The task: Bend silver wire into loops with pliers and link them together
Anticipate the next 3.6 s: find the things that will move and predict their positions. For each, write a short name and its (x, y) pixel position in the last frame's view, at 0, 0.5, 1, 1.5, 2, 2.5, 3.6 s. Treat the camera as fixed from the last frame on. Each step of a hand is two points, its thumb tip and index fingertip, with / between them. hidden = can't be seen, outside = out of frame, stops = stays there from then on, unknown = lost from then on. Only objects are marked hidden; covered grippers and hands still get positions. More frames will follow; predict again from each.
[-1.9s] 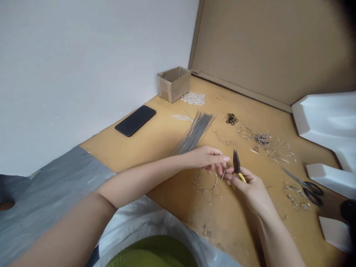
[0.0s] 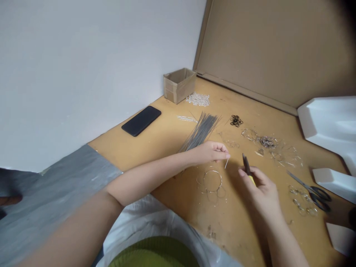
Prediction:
left hand: (232, 157)/(227, 159) (229, 157)/(225, 158) (227, 158)/(224, 159) (230, 161)/(226, 159) (229, 162)/(226, 160) (231, 165)/(226, 162) (230, 165)/(224, 164)
right hand: (241, 173)/(240, 171) (253, 177)/(248, 173) (254, 176)/(248, 173) (256, 175)/(252, 172) (255, 175)/(251, 172) (253, 177)/(251, 174) (256, 176)/(252, 172)

